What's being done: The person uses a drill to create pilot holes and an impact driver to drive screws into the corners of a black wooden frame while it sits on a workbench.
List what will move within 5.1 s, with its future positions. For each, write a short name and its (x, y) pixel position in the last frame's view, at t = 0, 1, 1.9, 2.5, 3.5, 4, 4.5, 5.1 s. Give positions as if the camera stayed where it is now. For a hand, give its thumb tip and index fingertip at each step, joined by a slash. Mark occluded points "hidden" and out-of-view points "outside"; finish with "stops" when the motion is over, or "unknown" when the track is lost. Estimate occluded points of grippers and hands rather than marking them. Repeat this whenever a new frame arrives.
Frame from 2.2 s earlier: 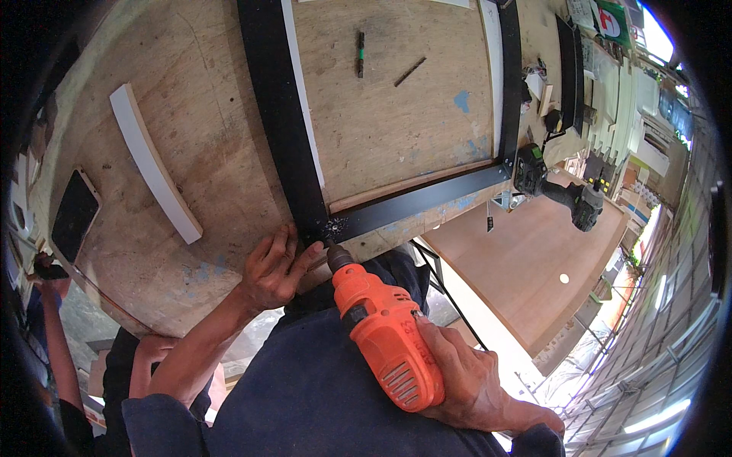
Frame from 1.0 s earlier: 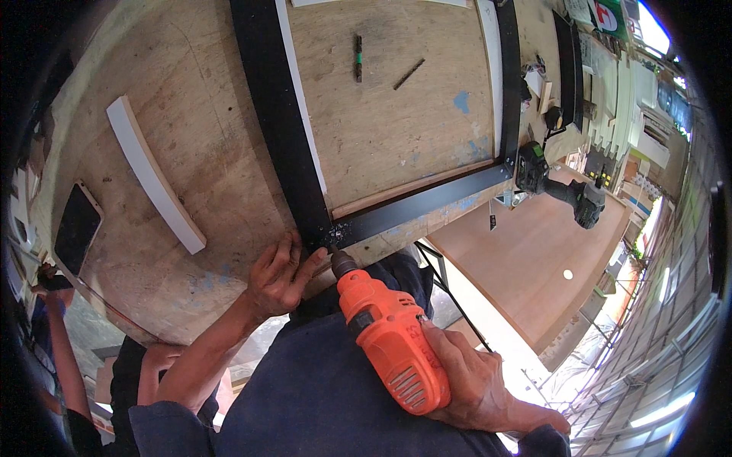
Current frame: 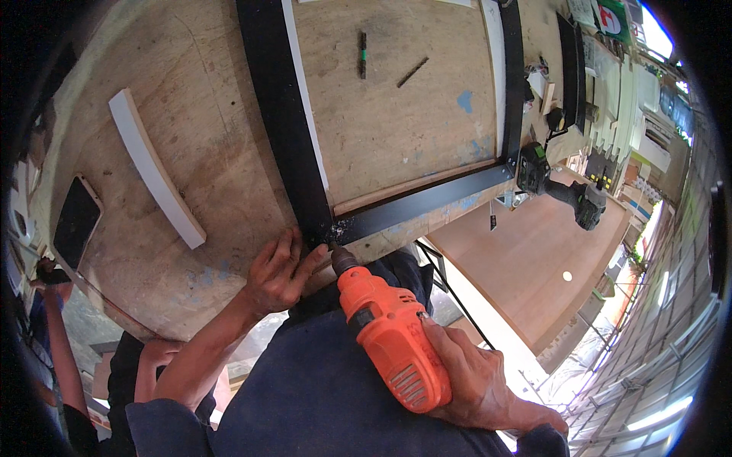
orange corded drill: (390, 335) (403, 331) (391, 321) (394, 320) (398, 317) stops
right hand: (411, 396)/(426, 321) (415, 391)/(449, 321) (411, 387)/(436, 306) (413, 385)/(439, 304) (417, 382)/(444, 297) stops

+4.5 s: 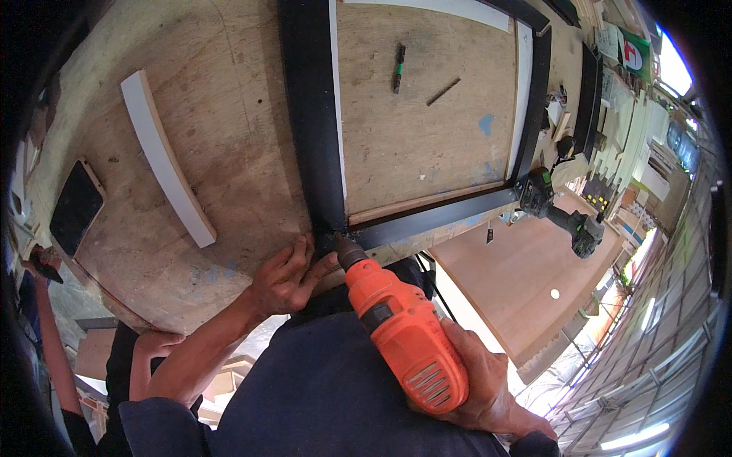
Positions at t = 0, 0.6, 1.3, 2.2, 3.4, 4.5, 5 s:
orange corded drill: (403, 330) (406, 328) (422, 328) (411, 321) (409, 324) (418, 332) (406, 337)
right hand: (414, 392)/(449, 317) (415, 387)/(449, 319) (425, 393)/(465, 323) (414, 381)/(451, 314) (420, 387)/(450, 311) (421, 389)/(460, 324) (407, 390)/(446, 330)

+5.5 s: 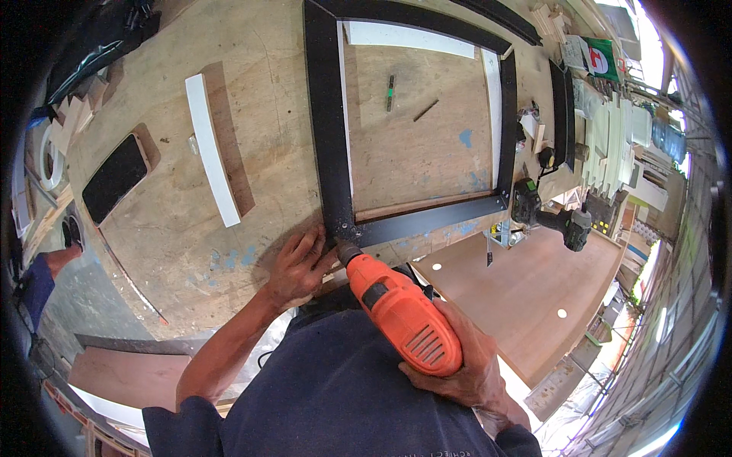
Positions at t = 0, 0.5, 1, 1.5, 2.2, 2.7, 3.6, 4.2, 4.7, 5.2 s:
orange corded drill: (399, 311) (391, 308) (393, 307) (393, 308) (391, 309) (392, 310) (390, 311) (432, 323) (478, 306) (505, 265)
left hand: (323, 268)/(333, 247) (325, 270)/(337, 248) (324, 268)/(332, 248) (326, 271)/(335, 251) (328, 268)/(332, 250) (326, 272)/(333, 253) (326, 272)/(327, 255) (325, 269)/(340, 247) (320, 261)/(327, 245) (268, 276)/(259, 259)
right hand: (404, 370)/(434, 299) (404, 379)/(430, 294) (406, 384)/(433, 296) (407, 379)/(432, 302) (405, 372)/(431, 304) (404, 384)/(432, 299) (406, 387)/(430, 301) (431, 392)/(476, 321) (468, 366)/(498, 312) (531, 310)/(502, 285)

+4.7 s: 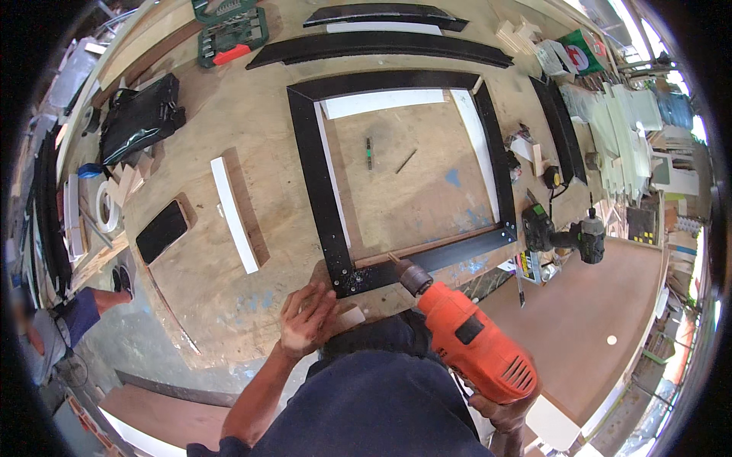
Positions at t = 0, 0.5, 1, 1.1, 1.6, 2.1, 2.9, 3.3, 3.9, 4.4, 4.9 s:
orange corded drill: (472, 337) (518, 296) (534, 304) (538, 298) (523, 270) (486, 274) (238, 352) (251, 338) stops
left hand: (329, 309)/(332, 294) (283, 322)/(275, 306) (277, 318)/(271, 303) (275, 311)/(270, 297) (281, 317)/(270, 297) (263, 318)/(272, 303) (224, 336)/(212, 311) (210, 314)/(187, 306) (326, 292)/(326, 278) (318, 298)/(312, 279) (289, 287)/(272, 276)
right hand: (468, 401)/(504, 343) (553, 337)/(518, 318) (554, 336)/(517, 338) (561, 328)/(517, 330) (524, 299)/(493, 293) (513, 317)/(466, 300) (294, 368)/(267, 355) (354, 290)/(362, 247) (349, 285)/(334, 267) (443, 346)/(432, 324) (586, 124)/(582, 120)

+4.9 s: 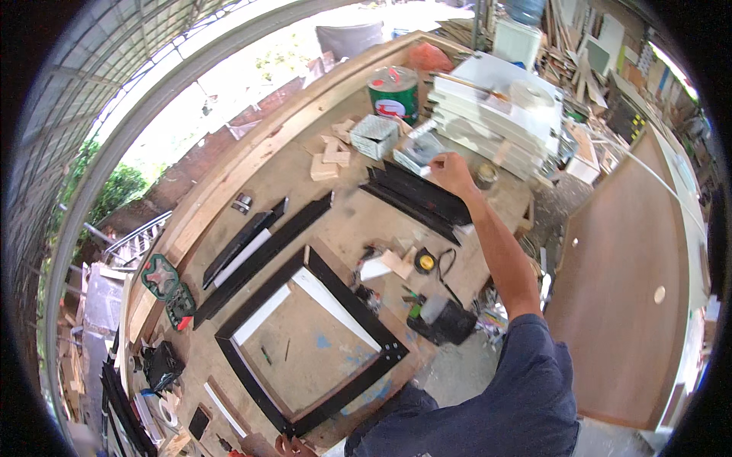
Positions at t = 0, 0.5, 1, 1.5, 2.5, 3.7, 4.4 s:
left hand: (292, 439)/(281, 434) (303, 445)/(293, 441) (304, 453)/(290, 449) (304, 451)/(294, 447) (309, 443)/(296, 440) (299, 435)/(289, 431) (300, 394)/(295, 387)
right hand: (431, 168)/(427, 166) (425, 150)/(427, 147) (423, 156)/(423, 148) (424, 153)/(426, 152) (431, 149)/(433, 148) (326, 380)/(325, 377) (375, 364)/(372, 360)

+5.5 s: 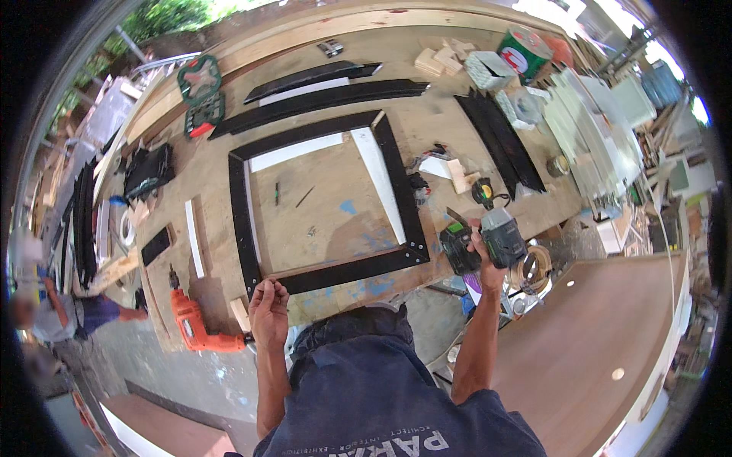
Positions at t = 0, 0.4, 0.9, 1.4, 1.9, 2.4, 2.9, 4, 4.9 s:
black and gray cordless impact driver: (485, 242) (429, 322) (347, 353) (321, 359) (313, 353) (292, 331) (285, 318) (292, 318) (291, 313)
single small screw: hidden hidden (286, 324) (272, 325) (280, 307) (272, 298) (270, 292) stops
left hand: (266, 284)/(270, 283) (294, 292)/(307, 297) (275, 314)/(288, 321) (263, 315)/(274, 320) (261, 311)/(260, 295) (263, 315)/(269, 295) (262, 315)/(267, 297) (263, 315)/(275, 278) (271, 295)/(257, 287)
right hand: (472, 236)/(481, 223) (417, 331)/(420, 293) (350, 376)/(328, 327) (322, 378)/(312, 333) (320, 371)/(319, 330) (308, 354)/(299, 313) (301, 338)/(297, 308) (307, 340)/(300, 302) (304, 334)/(300, 304)

